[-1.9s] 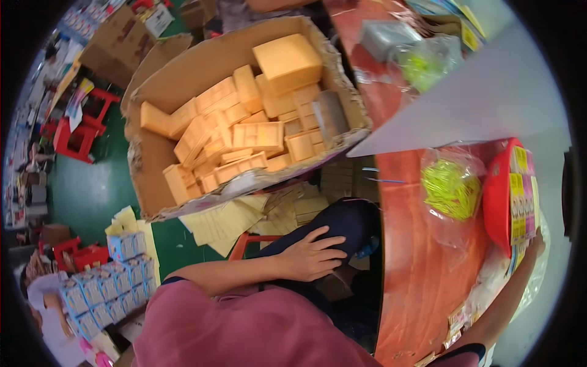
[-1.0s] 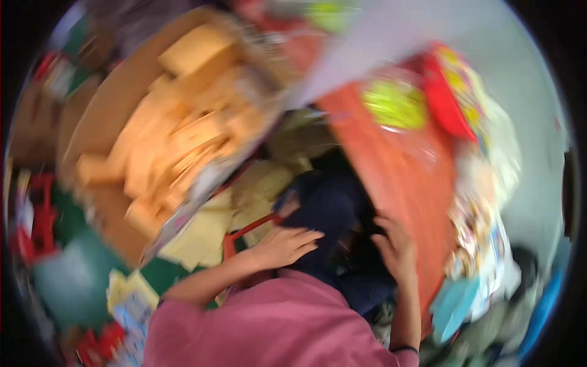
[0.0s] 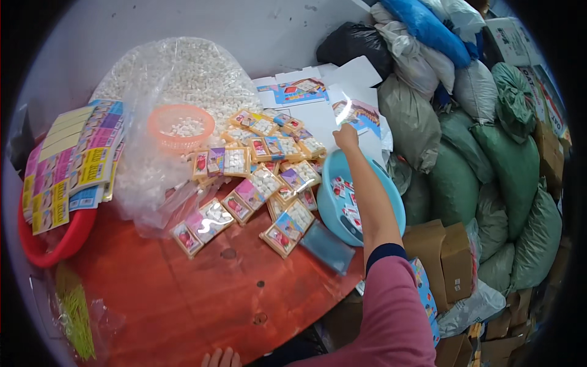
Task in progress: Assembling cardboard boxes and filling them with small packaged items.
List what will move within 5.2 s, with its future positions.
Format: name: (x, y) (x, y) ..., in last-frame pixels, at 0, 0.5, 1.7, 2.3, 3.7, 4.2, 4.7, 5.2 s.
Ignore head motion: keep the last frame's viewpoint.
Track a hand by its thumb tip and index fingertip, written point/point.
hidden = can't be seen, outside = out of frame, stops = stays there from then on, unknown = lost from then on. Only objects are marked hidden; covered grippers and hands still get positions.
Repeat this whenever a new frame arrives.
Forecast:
blue and white printed cardboard box: (356, 117) (358, 120) outside outside (169, 334) (149, 346) outside outside
left hand: (238, 363)/(235, 353) outside/(233, 352) outside/(109, 323) outside/(121, 338) unknown

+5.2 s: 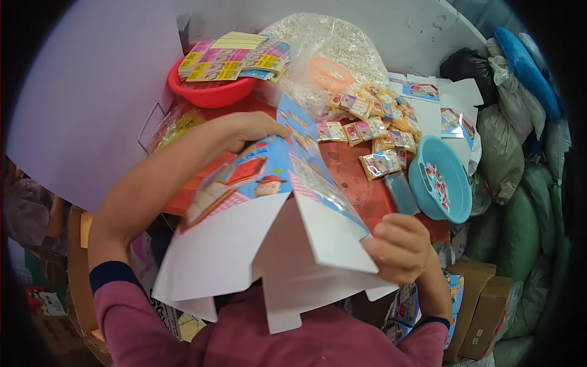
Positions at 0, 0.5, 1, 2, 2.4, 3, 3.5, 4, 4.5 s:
blue and white printed cardboard box: (275, 216) (261, 106) (306, 122) (274, 175) (290, 152) (281, 181) (282, 182) (288, 174) (290, 171)
left hand: (291, 132)/(290, 142) (208, 78)/(218, 90) (226, 121)/(232, 128) (252, 195)/(251, 187) (277, 187)/(277, 181) (285, 238)/(281, 231) (275, 190)/(274, 179) (282, 183)/(280, 151) (273, 205)/(268, 182)
right hand: (369, 257)/(369, 254) (424, 130)/(409, 125) (377, 107)/(378, 107) (330, 151)/(341, 134) (366, 114)/(364, 111) (290, 225)/(304, 222) (294, 149)/(289, 160) (315, 161)/(321, 156) (316, 209)/(314, 175)

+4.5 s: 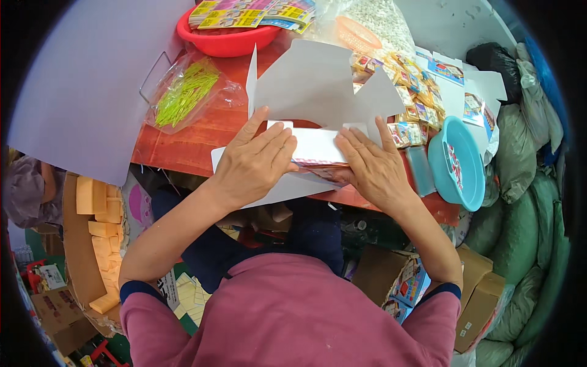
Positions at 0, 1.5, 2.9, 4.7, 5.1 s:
blue and white printed cardboard box: (314, 128) (301, 131) (304, 123) (303, 146) (304, 154)
left hand: (291, 166)/(289, 139) (273, 161)/(247, 121) (268, 151)/(266, 128) (267, 170)/(267, 143) (260, 175)/(265, 154)
right hand: (337, 174)/(341, 136) (281, 107)/(272, 101) (283, 110)/(289, 96) (289, 95)/(289, 94) (293, 127)/(288, 107)

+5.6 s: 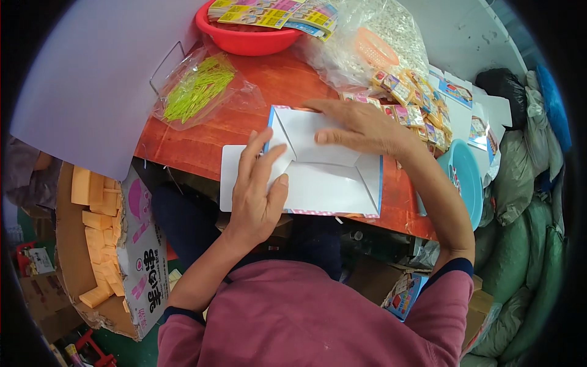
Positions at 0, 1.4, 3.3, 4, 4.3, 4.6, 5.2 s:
blue and white printed cardboard box: (324, 165) (316, 113) (311, 109) stops
stack of candy packets, purple label on top: hidden (415, 147) (369, 184) (366, 181) (365, 179) (367, 169) (362, 181)
left hand: (281, 180)/(280, 149) (309, 174)/(318, 156) (367, 179)/(369, 170) (364, 180)/(367, 169) (361, 173)/(362, 165) (367, 166)/(365, 160) (356, 177)/(362, 168)
right hand: (316, 133)/(313, 106) (397, 161)/(394, 140) (376, 130)/(401, 129) (375, 111)/(398, 95) (386, 121)/(406, 110) (386, 176)/(401, 156) (431, 141)/(428, 141)

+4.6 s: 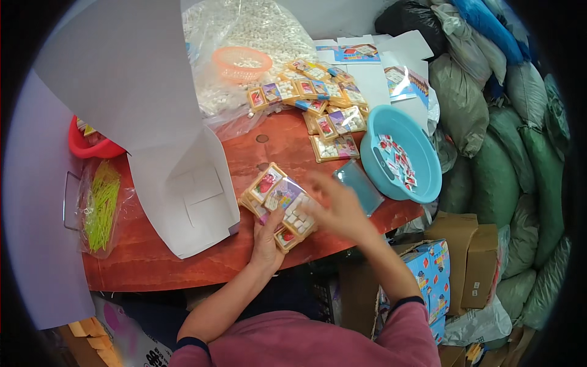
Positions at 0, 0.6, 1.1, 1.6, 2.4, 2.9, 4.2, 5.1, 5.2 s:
blue and white printed cardboard box: (185, 183) (185, 183) (185, 183) (185, 183) (185, 183) (200, 182) (177, 182) (167, 188) (167, 188)
stack of candy packets, purple label on top: (281, 206) (283, 221) (293, 221) (300, 221) (281, 226) (189, 174) (167, 186) stops
stack of candy packets, pink and blue labels: hidden hidden hidden hidden hidden hidden hidden (265, 167) (273, 178)
left hand: (277, 207)/(277, 195) (271, 224)/(277, 206) (299, 225)/(283, 195) (300, 261)/(269, 195) (150, 166)/(98, 139) (164, 195)/(153, 162) (138, 209)/(120, 177) (264, 159)/(270, 155) (266, 166)/(272, 162)
right hand: (300, 209)/(312, 173) (347, 128)/(345, 129) (303, 229)/(308, 192) (299, 264)/(294, 213) (257, 267)/(258, 235) (175, 179)/(183, 170) (268, 172)/(269, 172) (286, 160)/(286, 150) (273, 132)/(271, 109)

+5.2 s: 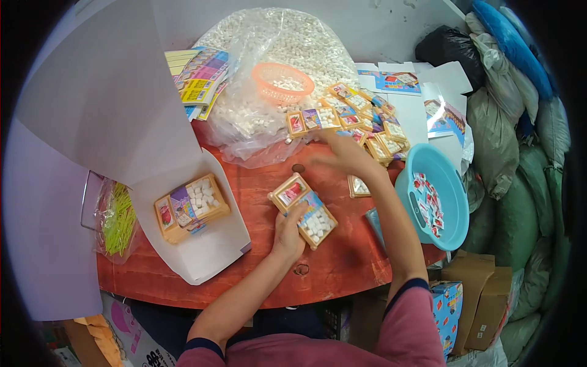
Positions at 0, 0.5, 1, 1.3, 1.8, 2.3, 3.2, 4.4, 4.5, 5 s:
blue and white printed cardboard box: (191, 209) (191, 209) (191, 209) (191, 209) (191, 209) (191, 209) (191, 209) (191, 209) (200, 218) (200, 225)
stack of candy packets, pink and blue labels: (304, 211) (301, 206) (299, 214) (301, 207) (299, 213) (296, 229) (310, 254) (312, 253) (267, 232) (241, 235)
left hand: (299, 199)/(305, 194) (279, 195)/(292, 179) (302, 216)/(297, 197) (304, 200)/(293, 190) (293, 208)/(288, 194) (288, 223)/(289, 211) (315, 299)/(290, 220) (173, 216)/(143, 185) (172, 216)/(151, 187) (188, 249)/(162, 223)
right hand: (310, 163)/(309, 138) (301, 195)/(303, 152) (340, 143)/(338, 112) (346, 167)/(347, 144) (312, 259)/(311, 247) (360, 190)/(360, 166) (310, 294)/(318, 227) (286, 281)/(312, 236) (232, 254)/(248, 223) (220, 249)/(244, 215)

